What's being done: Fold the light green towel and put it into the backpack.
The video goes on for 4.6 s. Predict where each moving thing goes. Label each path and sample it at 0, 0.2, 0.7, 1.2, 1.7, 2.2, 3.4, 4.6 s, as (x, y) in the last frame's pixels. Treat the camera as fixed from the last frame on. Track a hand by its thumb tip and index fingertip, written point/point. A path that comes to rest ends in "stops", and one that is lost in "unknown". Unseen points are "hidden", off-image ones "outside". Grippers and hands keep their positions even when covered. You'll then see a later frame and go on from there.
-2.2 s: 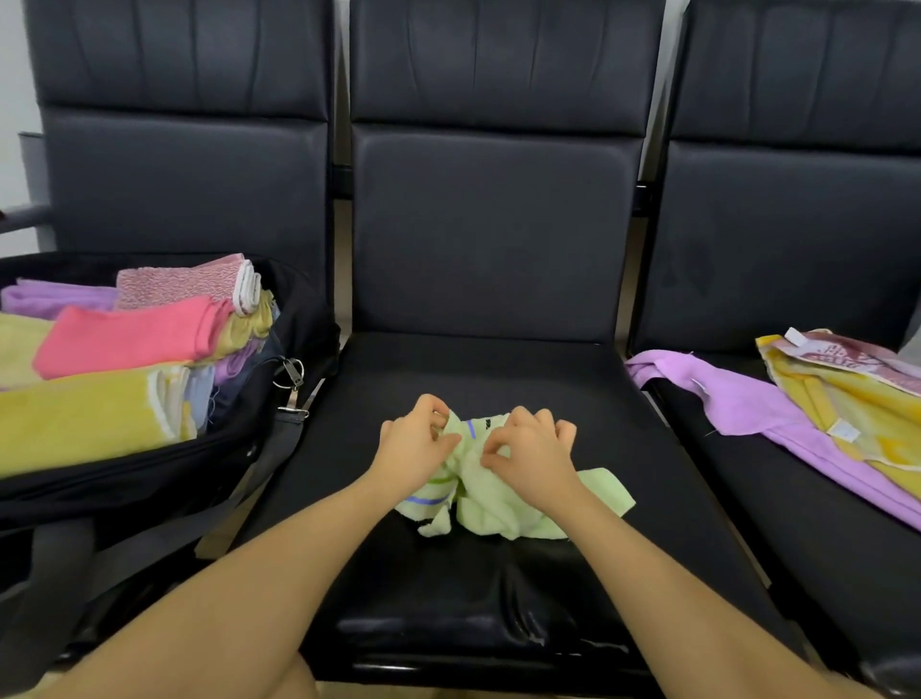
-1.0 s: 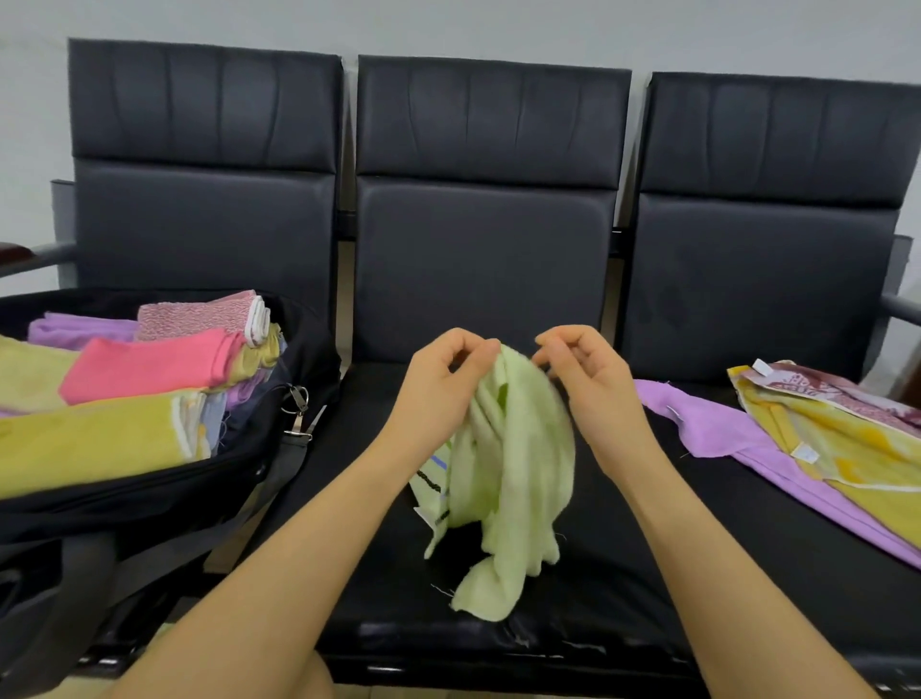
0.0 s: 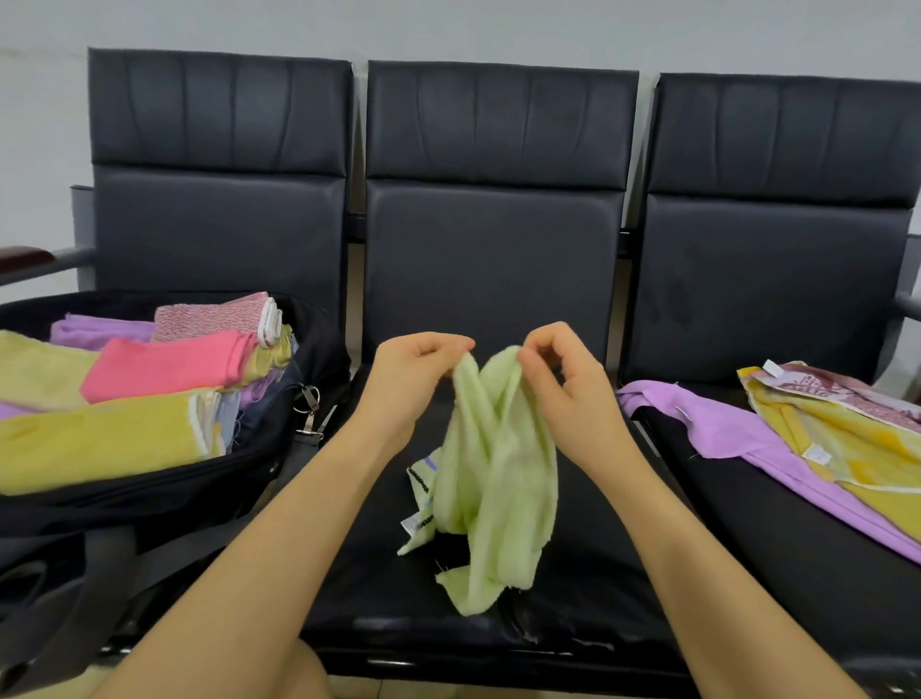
light green towel: (492, 468) (494, 472) (504, 375) (530, 351) (534, 363) (522, 384) (498, 406) (492, 482)
left hand: (465, 341)/(477, 350) (426, 339)/(440, 328) (374, 188)/(369, 155) (375, 112)/(370, 81) (386, 123)/(380, 98) (364, 168)/(363, 170) (371, 248)/(373, 258) (372, 400)/(370, 410)
right hand: (520, 352)/(519, 364) (557, 342)/(559, 340) (644, 192)/(655, 174) (733, 177)/(757, 114) (737, 209)/(740, 188) (734, 255)/(734, 218) (677, 283)/(665, 286) (605, 419)/(598, 422)

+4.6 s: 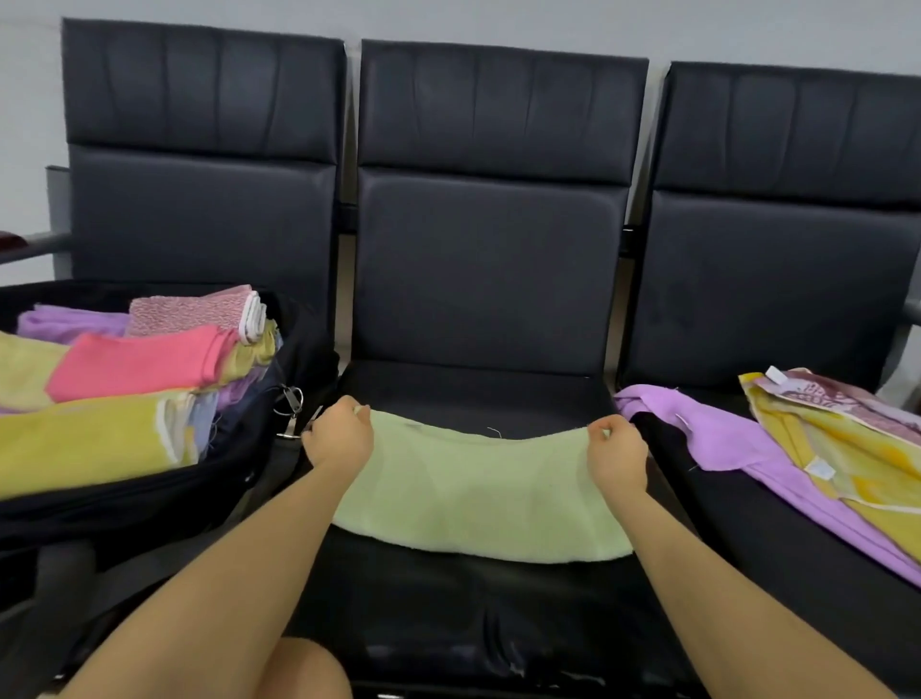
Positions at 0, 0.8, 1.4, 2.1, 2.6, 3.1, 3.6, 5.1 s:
light green towel: (482, 493) (468, 490) (515, 501) (502, 477) (508, 463) (494, 462) (313, 364) outside
left hand: (358, 404)/(357, 414) (397, 410)/(381, 397) (514, 435)/(511, 431) (486, 521)/(474, 500) (466, 430)/(448, 429) (458, 425)/(435, 418) (264, 329)/(233, 318) outside
right hand: (603, 428)/(595, 431) (473, 488)/(478, 454) (548, 463)/(546, 450) (527, 477)/(529, 488) (546, 448)/(558, 446) (526, 450)/(558, 450) (356, 347)/(378, 360) (9, 396)/(11, 371)

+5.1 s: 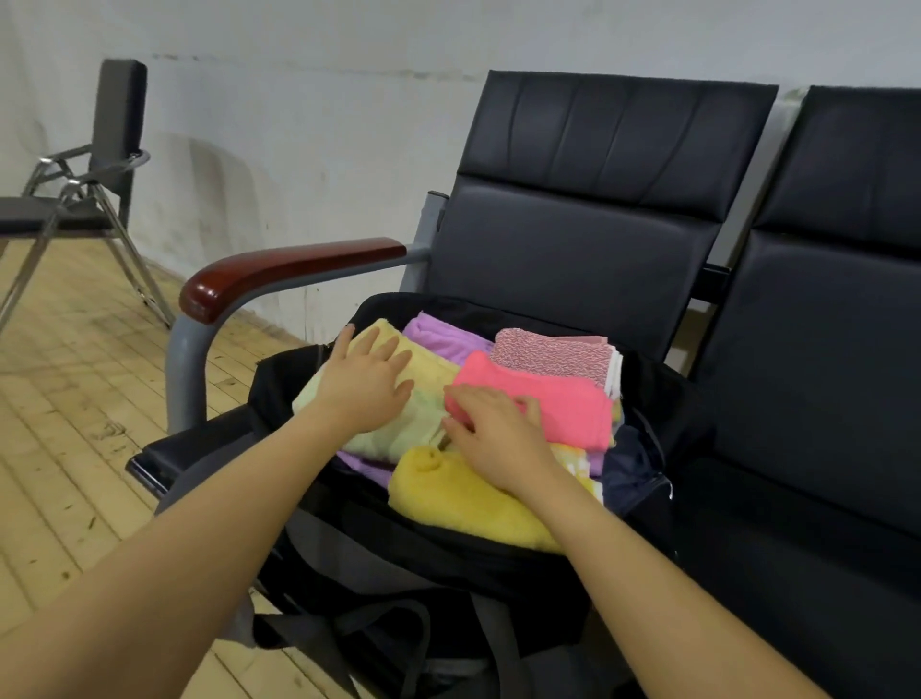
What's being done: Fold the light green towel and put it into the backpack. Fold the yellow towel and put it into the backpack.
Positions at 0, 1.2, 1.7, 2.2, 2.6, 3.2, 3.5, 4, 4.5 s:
left hand: (411, 375)/(409, 346) outside outside outside outside outside outside outside outside
right hand: (445, 412)/(440, 384) outside unknown

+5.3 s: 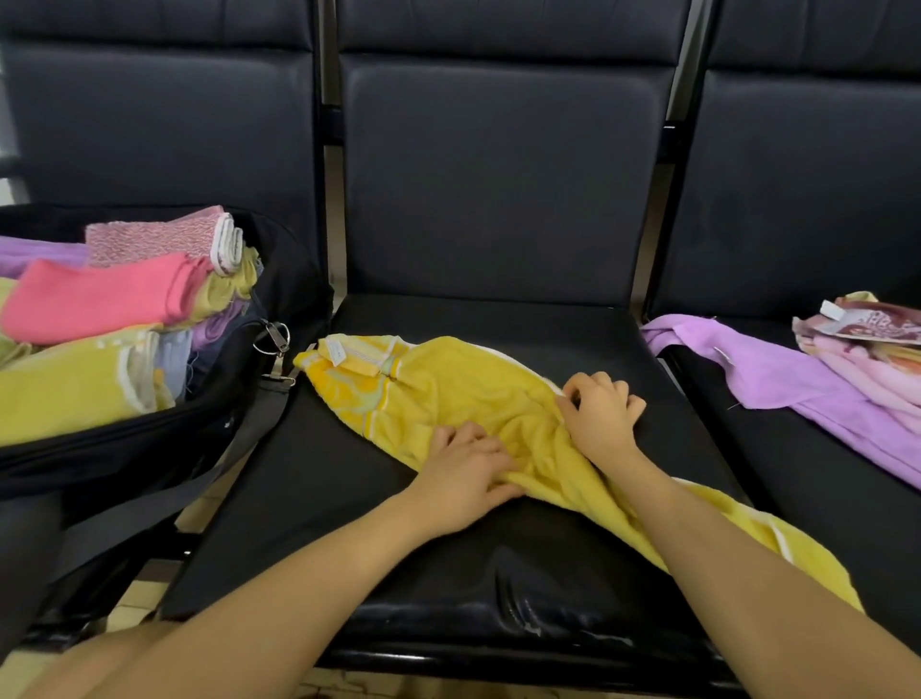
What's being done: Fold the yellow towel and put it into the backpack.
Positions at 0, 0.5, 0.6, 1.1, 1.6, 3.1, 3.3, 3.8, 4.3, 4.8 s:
yellow towel with white trim: (525, 432) (559, 406) (556, 392) (505, 359) (536, 395) (532, 377) (533, 395) (547, 424) (554, 329) (582, 273)
left hand: (526, 478)/(522, 461) (493, 378)/(490, 371) (495, 350)/(492, 350) outside/(505, 37) (525, 137)/(475, 169) (526, 63)/(501, 29) (561, 118)/(528, 169) (546, 140)/(523, 207) (401, 5)/(417, 43) outside
right hand: (563, 392)/(565, 397) (631, 276)/(625, 261) (647, 247)/(622, 234) (659, 37)/(661, 22) (595, 96)/(579, 131) (580, 105)/(560, 117) (585, 123)/(558, 126) (561, 162)/(555, 181) (847, 25)/(819, 9) outside

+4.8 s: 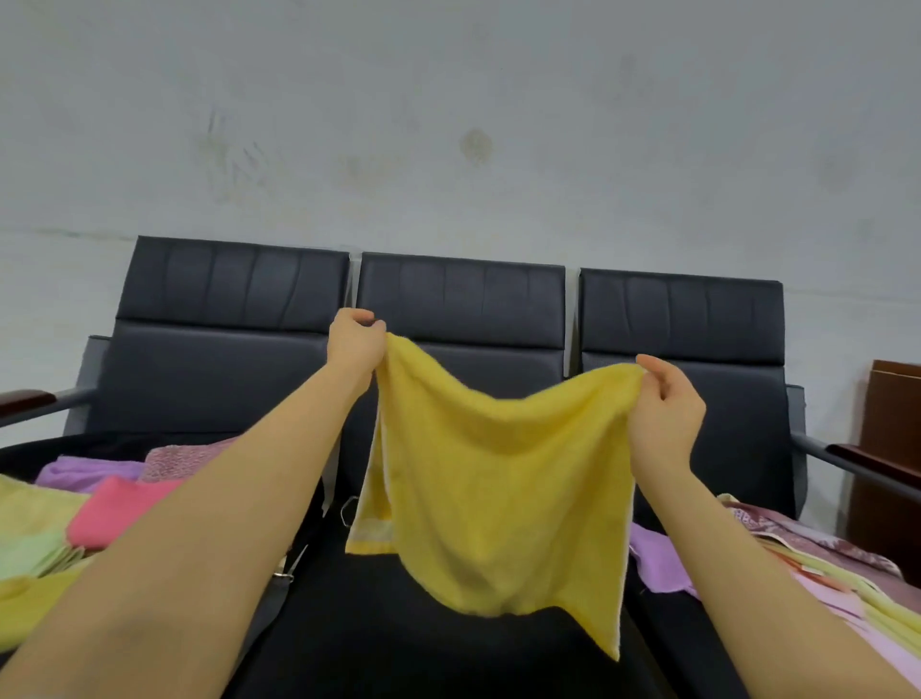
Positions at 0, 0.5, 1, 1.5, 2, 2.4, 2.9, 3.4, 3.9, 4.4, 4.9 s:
yellow towel with white trim: (501, 490) (477, 518) (476, 515) (461, 533) (447, 556) (453, 532) (456, 455) (465, 630) (458, 633) (455, 625) (484, 627)
left hand: (377, 323)/(376, 317) (365, 349)/(372, 338) (355, 378)/(349, 356) (349, 391)/(345, 398) (327, 415)/(326, 424) (353, 416)/(355, 423) (349, 412)/(353, 414) (349, 544)/(345, 556) (380, 569)/(348, 554) (372, 571)/(362, 540) (520, 556)/(505, 533)
right hand: (650, 377)/(638, 357) (647, 415)/(634, 405) (621, 418)/(617, 393) (601, 439)/(593, 447) (580, 474)/(580, 482) (562, 429)/(560, 439) (587, 438)/(579, 441) (577, 554)/(575, 557) (526, 580)/(529, 562) (470, 631)/(470, 596) (545, 576)/(542, 561)

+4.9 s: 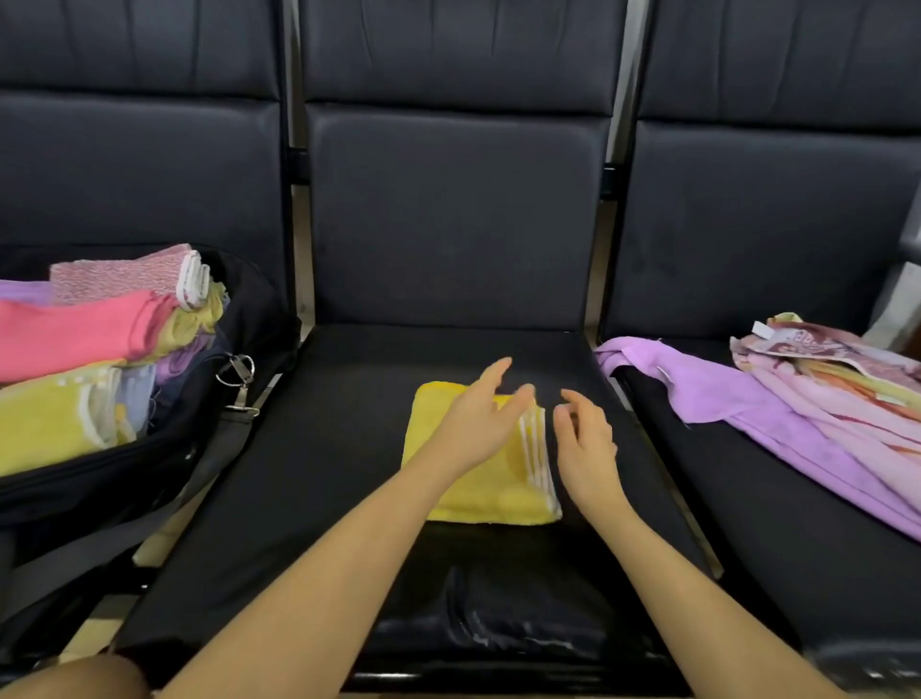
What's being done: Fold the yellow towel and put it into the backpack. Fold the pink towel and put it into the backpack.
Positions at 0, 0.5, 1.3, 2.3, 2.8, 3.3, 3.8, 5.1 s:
yellow towel with white trim: (482, 464) (469, 452) (471, 422) (290, 324) outside outside outside hidden
left hand: (530, 390)/(513, 362) (450, 506)/(451, 484) (427, 382)/(407, 384) (212, 269)/(196, 273) outside outside outside (682, 385)/(680, 373)
right hand: (559, 409)/(557, 392) (477, 502)/(481, 485) (510, 403)/(523, 403) (335, 294)/(359, 317) outside/(47, 227) outside outside (730, 402)/(726, 393)

